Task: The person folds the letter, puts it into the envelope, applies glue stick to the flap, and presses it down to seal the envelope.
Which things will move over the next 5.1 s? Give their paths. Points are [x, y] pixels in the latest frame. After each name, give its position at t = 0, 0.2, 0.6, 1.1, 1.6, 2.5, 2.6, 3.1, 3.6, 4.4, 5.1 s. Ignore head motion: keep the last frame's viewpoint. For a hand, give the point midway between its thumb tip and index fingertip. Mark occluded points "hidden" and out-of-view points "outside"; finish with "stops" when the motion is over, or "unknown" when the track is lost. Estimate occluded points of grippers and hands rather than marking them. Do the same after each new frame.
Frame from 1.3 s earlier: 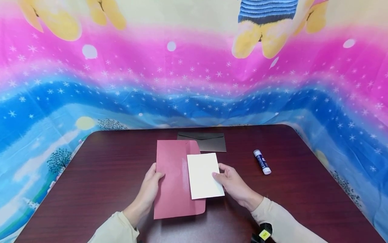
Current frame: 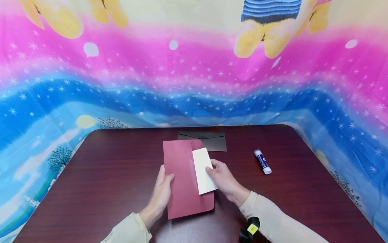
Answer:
red envelope: [186, 179] [187, 179] [191, 176] [193, 177] [193, 176] [184, 159] [185, 160] [196, 163] [197, 170] [197, 175] [198, 176]
white folded letter: [203, 171] [203, 172] [199, 159] [199, 158] [197, 159] hidden hidden hidden hidden hidden hidden
left hand: [172, 168] [174, 169] [175, 169] [187, 174] [185, 175] [181, 168] [179, 168] [170, 171] [170, 181] [170, 185] [169, 185]
right hand: [206, 166] [201, 169] [193, 168] [198, 166] [204, 157] [214, 169] [214, 170] [227, 169] [227, 178] [225, 177] [228, 179]

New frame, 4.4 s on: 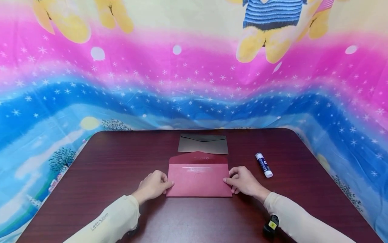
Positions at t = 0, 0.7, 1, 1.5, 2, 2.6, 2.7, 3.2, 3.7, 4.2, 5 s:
blue and white glue stick: [264, 165] [264, 165] [264, 165] [264, 165] [264, 165] [264, 165] [264, 164] [264, 164] [256, 160] [246, 164] [229, 173]
translucent glue stick cap: [259, 156] [259, 156] [259, 156] [259, 156] [259, 156] [258, 156] [259, 156] [258, 156] [249, 155] [237, 158] [218, 168]
left hand: [171, 187] [171, 186] [171, 186] [171, 186] [174, 183] [188, 183] [190, 184] [199, 190] [199, 189] [196, 185] [192, 176]
right hand: [227, 179] [229, 181] [229, 181] [229, 182] [235, 173] [260, 159] [262, 160] [266, 166] [259, 163] [249, 166] [230, 175]

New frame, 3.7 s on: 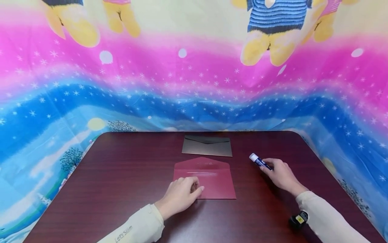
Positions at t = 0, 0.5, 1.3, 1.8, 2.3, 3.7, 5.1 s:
blue and white glue stick: [261, 163] [250, 166] [233, 175] [217, 181] [210, 186] [208, 186] [209, 182]
translucent glue stick cap: [253, 157] [241, 160] [222, 169] [206, 177] hidden hidden hidden
left hand: [203, 191] [200, 186] [196, 177] [203, 179] [206, 187] [204, 188] [204, 182]
right hand: [264, 166] [253, 168] [234, 177] [217, 184] [208, 188] [205, 191] [208, 186]

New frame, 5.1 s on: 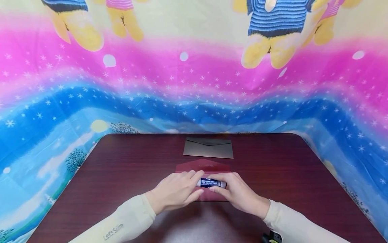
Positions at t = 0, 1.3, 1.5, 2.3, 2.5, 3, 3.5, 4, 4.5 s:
blue and white glue stick: [210, 183] [219, 178] [220, 178] [221, 178] [222, 178] [219, 175] [212, 173] [205, 175] [199, 171]
translucent glue stick cap: hidden [163, 164] [158, 167] [151, 170] stops
left hand: [205, 184] [169, 168] [163, 169] [156, 171] [158, 168] [169, 160] [197, 175] [204, 174] [198, 169]
right hand: [209, 187] [218, 180] [219, 179] [220, 180] [220, 180] [218, 177] [211, 175] [204, 178] [208, 178]

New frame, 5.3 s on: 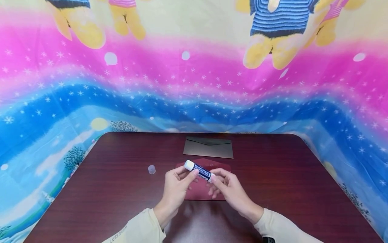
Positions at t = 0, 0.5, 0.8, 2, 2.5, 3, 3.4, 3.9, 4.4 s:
blue and white glue stick: [199, 171] [200, 171] [201, 173] [212, 172] [216, 169] [214, 168] [212, 167] [207, 166] [202, 167]
left hand: [200, 169] [200, 170] [200, 170] [192, 170] [185, 181] [185, 188] stops
right hand: [210, 178] [210, 180] [213, 182] [217, 170] [222, 167] [220, 167] [217, 165] [211, 164] [203, 166]

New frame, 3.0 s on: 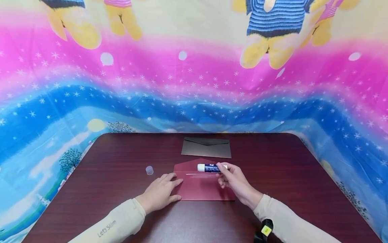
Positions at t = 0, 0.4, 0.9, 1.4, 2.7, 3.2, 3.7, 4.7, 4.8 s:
blue and white glue stick: [212, 168] [210, 167] [205, 166] [200, 168] [200, 170] [208, 170] [215, 170] [212, 165] [207, 167]
right hand: [218, 167] [215, 165] [208, 164] [201, 166] [202, 170] [209, 169] [216, 169] [212, 164] [208, 167]

